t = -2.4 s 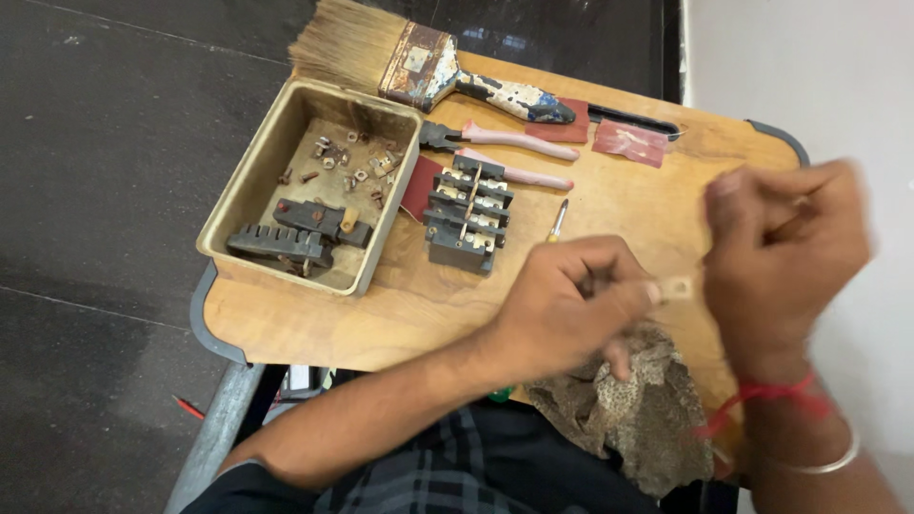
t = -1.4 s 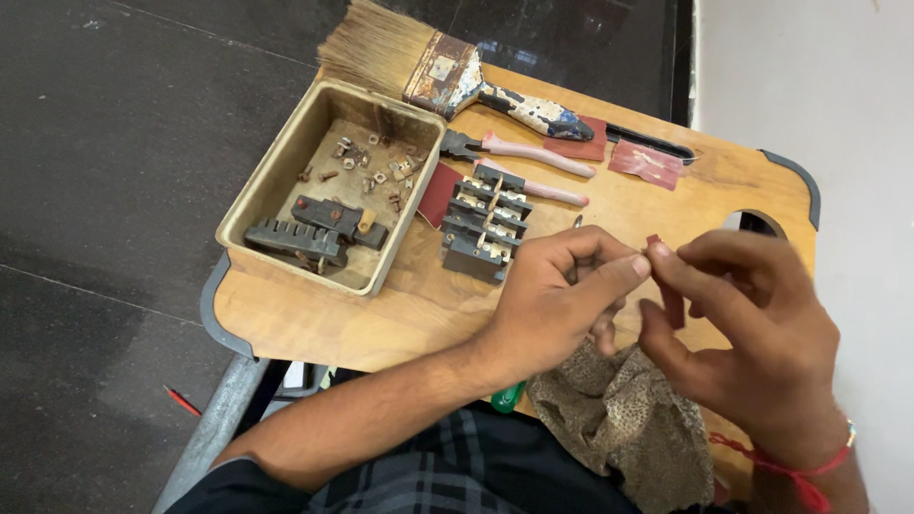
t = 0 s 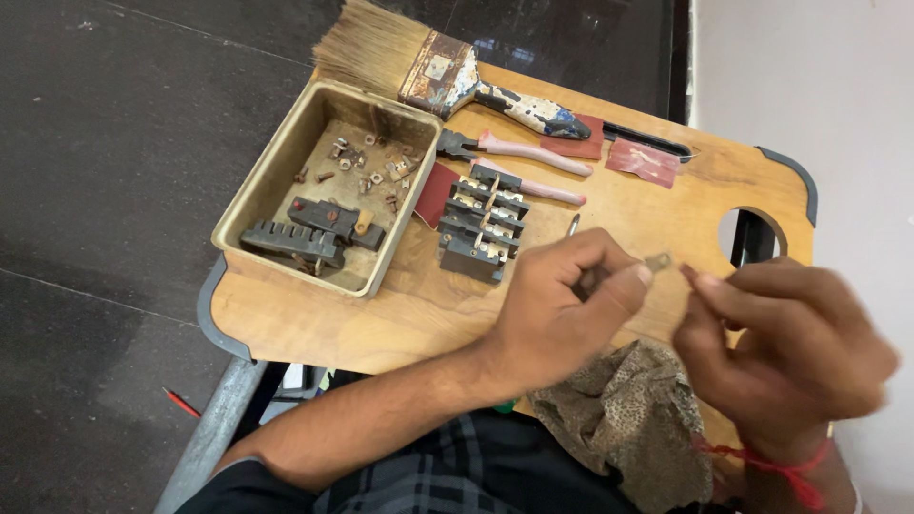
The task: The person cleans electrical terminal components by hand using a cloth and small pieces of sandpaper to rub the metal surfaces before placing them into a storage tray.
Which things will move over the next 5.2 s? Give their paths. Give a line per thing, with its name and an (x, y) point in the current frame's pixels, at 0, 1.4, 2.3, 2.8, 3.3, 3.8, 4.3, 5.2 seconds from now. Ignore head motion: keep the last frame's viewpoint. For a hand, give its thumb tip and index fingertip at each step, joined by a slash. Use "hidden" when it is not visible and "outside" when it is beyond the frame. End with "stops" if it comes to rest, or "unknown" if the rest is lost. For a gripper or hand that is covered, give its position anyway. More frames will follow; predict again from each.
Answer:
small flat metal contact strip: (656, 264) (647, 266) (653, 294) (649, 318) (642, 307) (647, 316) (635, 315) (615, 282)
narrow folded red sandpaper strip: (690, 273) (660, 253) (659, 286) (659, 304) (658, 322) (648, 310) (642, 303) (635, 314)
left hand: (639, 277)/(632, 293) (638, 274)/(631, 296) (640, 282)/(650, 313) (640, 287)/(634, 328) (638, 282)/(633, 324) (637, 289)/(645, 320) (629, 287)/(632, 319) (604, 269)/(610, 294)
right hand: (690, 285)/(710, 278) (662, 265)/(672, 264) (653, 301)/(657, 299) (668, 299)/(672, 300) (674, 301)/(672, 308) (667, 291)/(667, 292) (655, 296)/(661, 288) (667, 395)/(649, 339)

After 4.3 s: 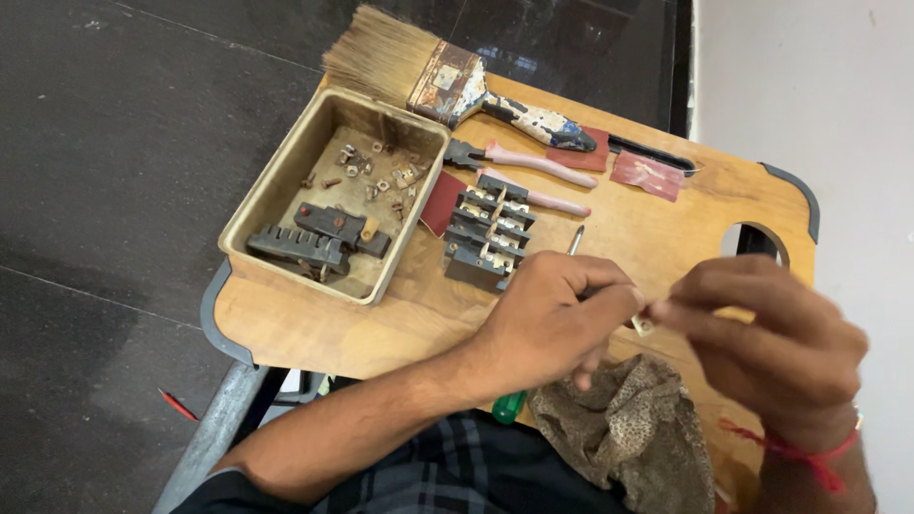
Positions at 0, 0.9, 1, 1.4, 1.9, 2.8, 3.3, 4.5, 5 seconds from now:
small flat metal contact strip: (640, 323) (620, 290) (624, 289) hidden hidden hidden hidden hidden hidden
brown cleaning cloth: (628, 428) (628, 428) (623, 428) (636, 392) (662, 385) (662, 399) (652, 396) (661, 405) (654, 427)
left hand: (635, 295)/(637, 327) (610, 277)/(614, 302) (607, 279)/(613, 302) (622, 292)/(625, 306) (638, 348)/(617, 330) (642, 345)/(636, 308) (619, 340)/(609, 328) (626, 333)/(610, 317) (563, 400)/(586, 365)
right hand: (659, 305)/(665, 297) (668, 403)/(651, 347) (661, 440)/(628, 388) (657, 325)/(648, 293) (678, 288)/(689, 293) (651, 332)/(627, 324) (628, 339)/(629, 326) (642, 338)/(628, 318) (723, 256)/(735, 242)

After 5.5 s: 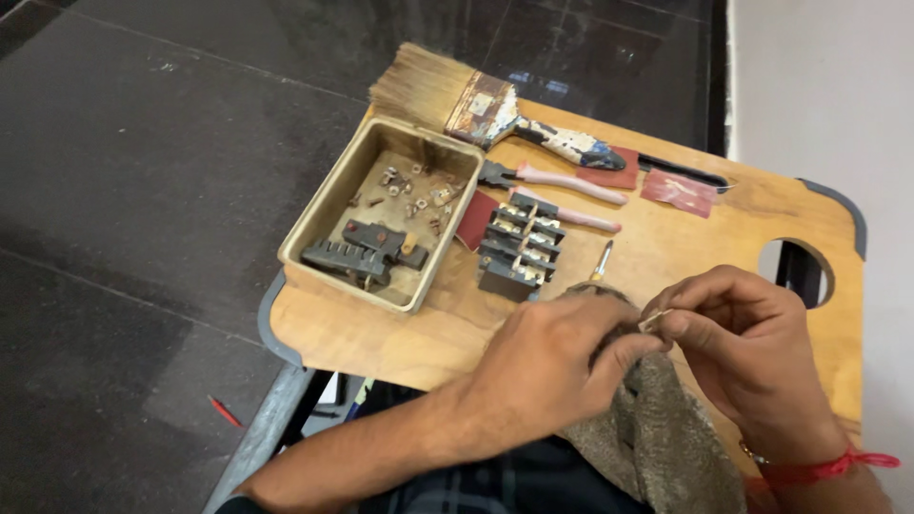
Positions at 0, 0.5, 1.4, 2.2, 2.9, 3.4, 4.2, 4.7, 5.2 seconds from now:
small flat metal contact strip: (651, 321) (511, 230) (517, 237) hidden hidden hidden hidden hidden hidden
beige plastic parts tray: (383, 213) (383, 213) (383, 213) (383, 213) (383, 213) (383, 213) (411, 184) (403, 194) (401, 207)
left hand: (653, 342)/(638, 328) (496, 224)/(500, 222) (501, 230)/(494, 244) (495, 238)/(500, 227) (415, 210)/(423, 195) (414, 174)/(403, 143) (387, 167)/(375, 171) (384, 179)/(371, 183) (387, 177)/(373, 180)
right hand: (678, 316)/(676, 303) (645, 319)/(644, 303) (639, 326)/(638, 314) (642, 315)/(647, 301) (636, 434)/(646, 417) (577, 398)/(568, 375) (590, 311)/(591, 301) (522, 227)/(513, 200) (457, 266)/(470, 231)

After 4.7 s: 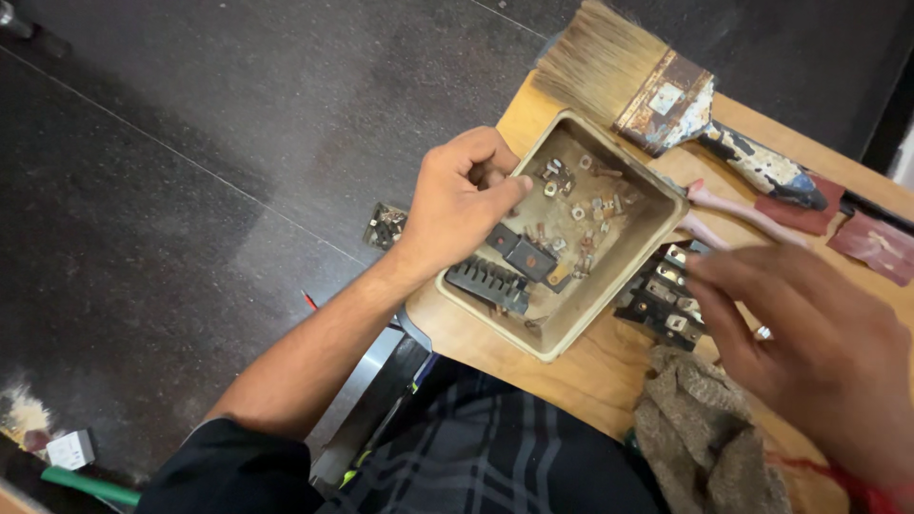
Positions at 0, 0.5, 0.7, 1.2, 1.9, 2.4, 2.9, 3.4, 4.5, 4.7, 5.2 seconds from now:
small tarnished metal contact strip: hidden hidden hidden hidden hidden (752, 261) (849, 396) (854, 418) (880, 433) (883, 426) (849, 449)
brown cleaning cloth: (700, 435) (700, 435) (700, 435) (700, 435) (700, 435) (700, 435) outside outside outside (804, 499) outside
beige plastic parts tray: (563, 234) (555, 242) (552, 248) (554, 242) (558, 238) (565, 240) (542, 233) stops
screwdriver with green handle and yellow shaft: (812, 452) (812, 452) (812, 452) (812, 452) (812, 452) (812, 452) (812, 452) (766, 380) outside stops
left hand: (526, 183)/(511, 187) (530, 181)/(514, 183) (531, 184)/(515, 183) (527, 179)/(513, 179) (527, 176)/(513, 173) (546, 185)/(531, 164) (779, 494)/(790, 476) (736, 455)/(763, 434) (859, 449)/(845, 450) (859, 447)/(841, 448) (837, 479)/(827, 477)
right hand: (697, 302)/(699, 271) (584, 296)/(608, 259) (590, 270)/(596, 249) (618, 227)/(605, 216) (607, 249)/(614, 238) (777, 275)/(771, 249) (869, 411)/(875, 399) (876, 438)/(882, 418) (749, 462)/(775, 443) (860, 472)/(860, 458) (873, 478)/(883, 449)

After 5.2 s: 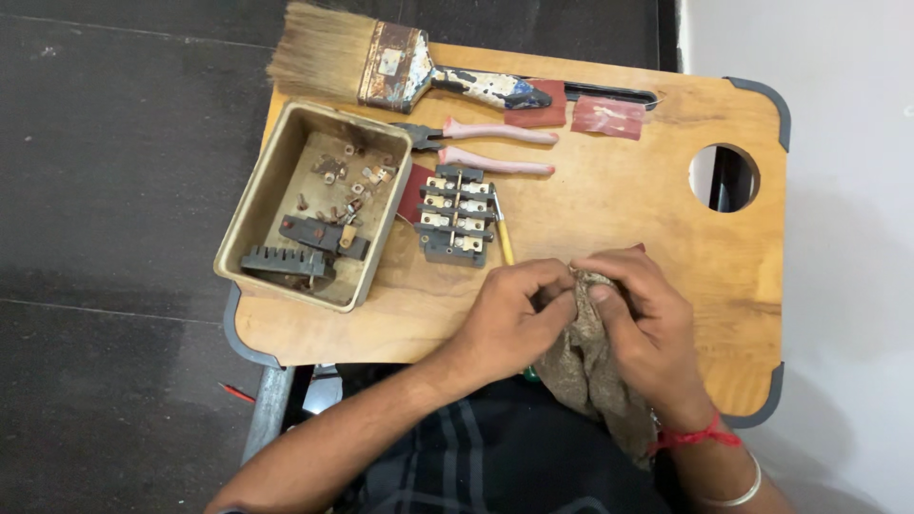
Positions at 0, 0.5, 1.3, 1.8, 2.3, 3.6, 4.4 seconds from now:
small tarnished metal contact strip: (576, 274) hidden hidden hidden hidden (575, 258) (400, 166)
brown cleaning cloth: (593, 360) (595, 360) (596, 368) (595, 377) (584, 377) (528, 372) (565, 367)
left hand: (575, 301)/(572, 304) (577, 297)/(581, 287) (582, 297)/(588, 284) (584, 300)/(580, 280) (577, 312)/(582, 304) (550, 268)/(564, 270) (381, 180)/(379, 164)
right hand: (599, 288)/(593, 262) (594, 276)/(597, 279) (601, 288)/(601, 289) (597, 311)/(596, 268) (609, 317)/(613, 302) (559, 417)/(544, 399) (470, 293)/(488, 153)

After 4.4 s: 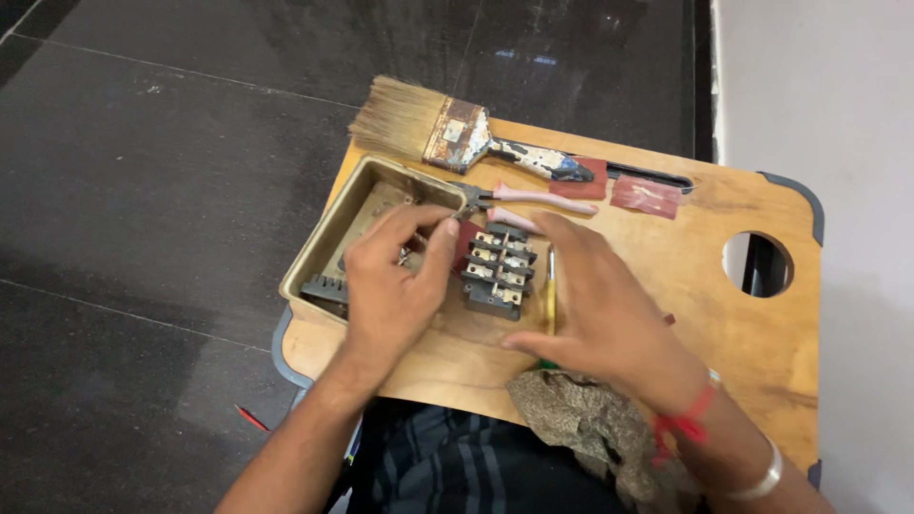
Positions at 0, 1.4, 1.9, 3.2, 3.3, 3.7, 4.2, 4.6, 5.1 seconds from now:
small tarnished metal contact strip: (463, 213) (347, 184) (342, 183) (550, 291) (567, 290) (614, 303) (648, 290) (656, 305) (666, 323)
narrow folded red sandpaper strip: (668, 320) (668, 320) (668, 320) (668, 320) (668, 320) (668, 320) (717, 300) (681, 297) (692, 307)
square dark red sandpaper piece: (464, 246) (434, 239) (433, 216) (669, 251) (684, 243) stops
left hand: (445, 223)/(445, 210) (336, 184)/(332, 182) (332, 185)/(330, 186) (533, 293)/(531, 286) (553, 298)/(551, 291) (597, 308)/(599, 298) (632, 293)/(638, 301) (652, 309)/(663, 313) (656, 324)/(661, 322)
right hand: (509, 331)/(539, 208) (447, 257)/(458, 232) (447, 236)/(457, 218) (684, 268)/(677, 225) (702, 271)/(699, 223) (669, 334)/(670, 297) (697, 324)/(704, 308) (676, 318)/(687, 288) (687, 320)/(696, 303)

